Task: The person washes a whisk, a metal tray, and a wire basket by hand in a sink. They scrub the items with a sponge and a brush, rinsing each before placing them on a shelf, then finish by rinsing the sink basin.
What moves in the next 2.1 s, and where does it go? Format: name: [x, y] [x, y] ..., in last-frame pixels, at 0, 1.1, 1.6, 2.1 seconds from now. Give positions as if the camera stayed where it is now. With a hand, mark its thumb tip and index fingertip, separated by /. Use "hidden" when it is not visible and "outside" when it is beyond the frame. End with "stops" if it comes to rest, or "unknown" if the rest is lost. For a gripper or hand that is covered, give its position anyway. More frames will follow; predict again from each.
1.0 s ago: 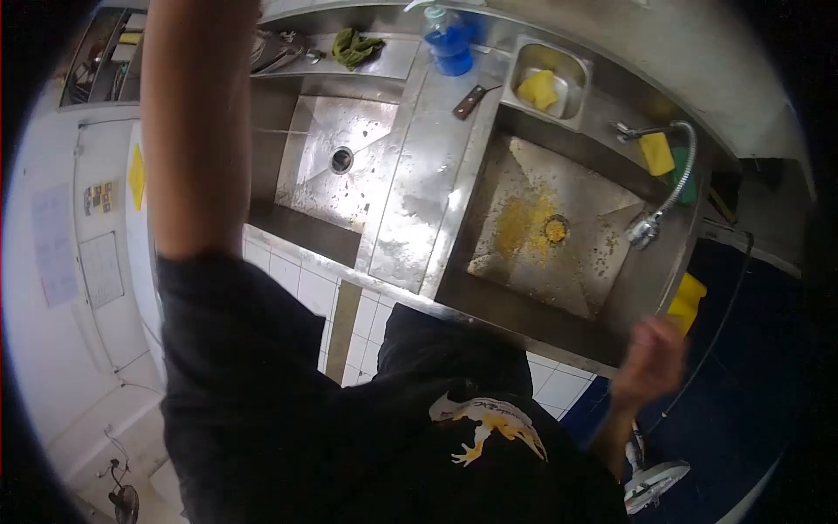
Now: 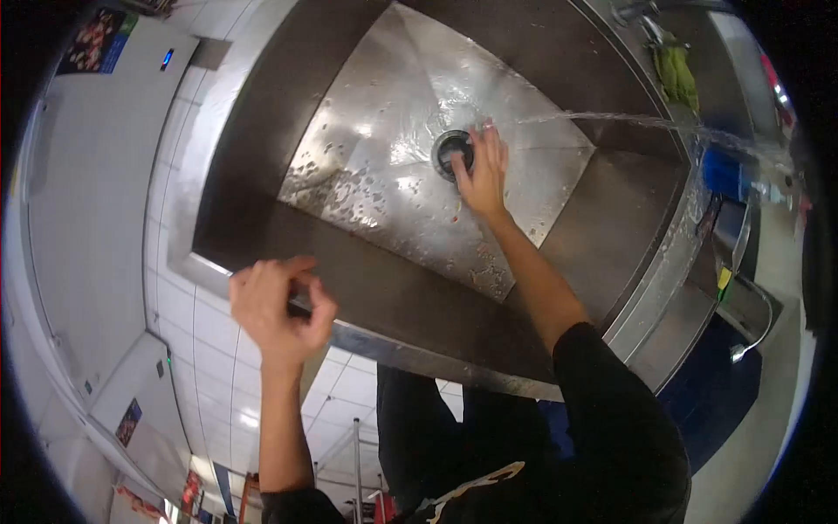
left hand: [313, 286]/[311, 269] [311, 287]/[312, 280] [310, 286]/[311, 285] [131, 70]/outside
right hand: [463, 153]/[478, 132] [345, 223]/[323, 202] [424, 259]/[403, 242] [520, 115]/[481, 109]

